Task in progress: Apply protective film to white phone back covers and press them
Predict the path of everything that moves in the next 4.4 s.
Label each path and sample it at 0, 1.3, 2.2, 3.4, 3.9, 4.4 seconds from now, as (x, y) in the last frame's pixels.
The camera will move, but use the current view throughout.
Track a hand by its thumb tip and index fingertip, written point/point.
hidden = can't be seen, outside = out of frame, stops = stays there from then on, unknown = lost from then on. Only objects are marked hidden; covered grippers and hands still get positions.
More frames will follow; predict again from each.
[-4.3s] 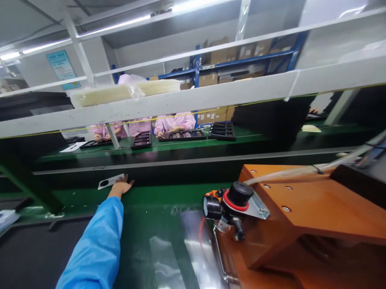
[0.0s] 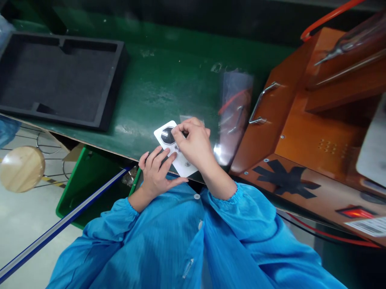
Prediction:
white phone back cover: (176, 149) (175, 148) (174, 149) outside outside outside
white phone back cover: (374, 146) (374, 146) (374, 146) (361, 136) (301, 177) (251, 211)
left hand: (190, 180)/(175, 154) (189, 180)/(176, 153) (187, 179)/(174, 154) outside/(355, 96) unknown
right hand: (173, 130)/(173, 136) (175, 129)/(175, 134) (187, 146)/(174, 142) outside outside outside

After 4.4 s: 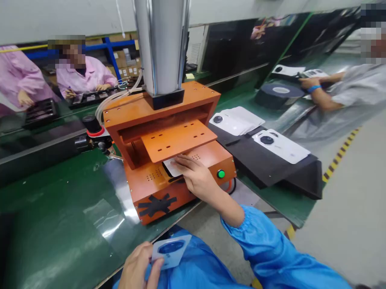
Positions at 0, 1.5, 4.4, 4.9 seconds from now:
white phone back cover: (174, 166) (178, 165) hidden (181, 178)
white phone back cover: (171, 251) (185, 252) hidden hidden
left hand: (158, 255)/(160, 257) (174, 256)/(177, 257) (119, 247)/(118, 243) (92, 231)/(96, 229)
right hand: (185, 168)/(170, 163) (157, 145)/(159, 143) unknown

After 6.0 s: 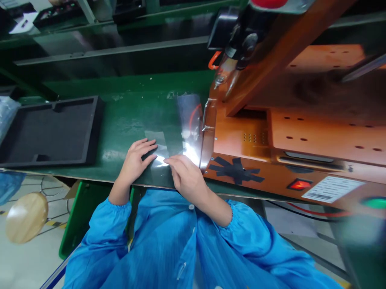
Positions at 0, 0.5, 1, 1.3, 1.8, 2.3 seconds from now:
clear protective film: (157, 150) (157, 152) (161, 139) (159, 145) stops
left hand: (158, 154)/(159, 145) (151, 150)/(149, 142) (155, 156)/(153, 146) (154, 153)/(153, 155) (155, 155)/(153, 155) (163, 165)/(161, 143)
right hand: (174, 165)/(162, 161) (175, 163)/(168, 163) (158, 152)/(153, 145) (161, 150)/(156, 146) (159, 152)/(156, 153) (169, 166)/(165, 165)

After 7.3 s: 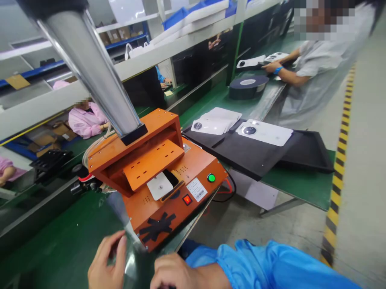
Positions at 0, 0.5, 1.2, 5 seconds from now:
white phone back cover: (162, 185) (164, 182) (202, 234) (243, 166)
clear protective film: hidden (193, 222) (236, 169) hidden
left hand: (125, 238)/(125, 234) (153, 196)/(163, 185) (194, 272)/(204, 257) (199, 257)/(195, 235)

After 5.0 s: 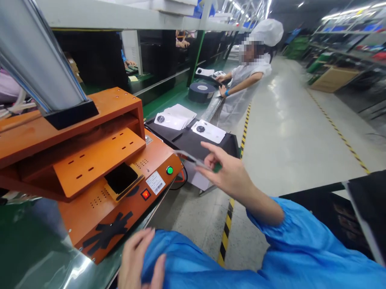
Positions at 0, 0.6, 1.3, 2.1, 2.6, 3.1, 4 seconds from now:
white phone back cover: (194, 161) (173, 228) (173, 231) (175, 234) (178, 250) (165, 225) (206, 136)
left hand: (153, 254)/(150, 234) (158, 226)/(157, 228) (159, 228)/(156, 232) (161, 232)/(159, 223) (158, 237)/(160, 229) (159, 230)/(153, 223) (156, 247)/(160, 245)
right hand: (196, 167)/(199, 144) (177, 215)/(174, 205) (178, 212)/(181, 214) (174, 214)/(178, 212) (179, 196)/(183, 200) (187, 233)/(186, 237) (213, 132)/(214, 135)

